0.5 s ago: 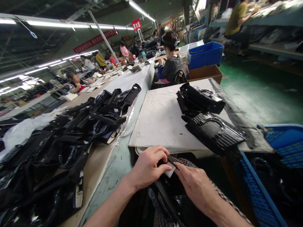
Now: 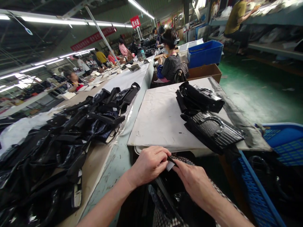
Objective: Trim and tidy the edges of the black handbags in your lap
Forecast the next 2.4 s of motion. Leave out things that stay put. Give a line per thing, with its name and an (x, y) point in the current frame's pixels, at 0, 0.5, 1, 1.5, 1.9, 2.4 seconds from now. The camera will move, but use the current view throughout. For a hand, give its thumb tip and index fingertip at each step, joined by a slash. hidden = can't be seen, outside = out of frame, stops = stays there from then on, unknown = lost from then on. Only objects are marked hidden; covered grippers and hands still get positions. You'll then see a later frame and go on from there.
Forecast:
right hand: (175, 167)/(170, 164) (175, 167)/(171, 167) (172, 166)/(166, 163) (174, 166)/(169, 159) stops

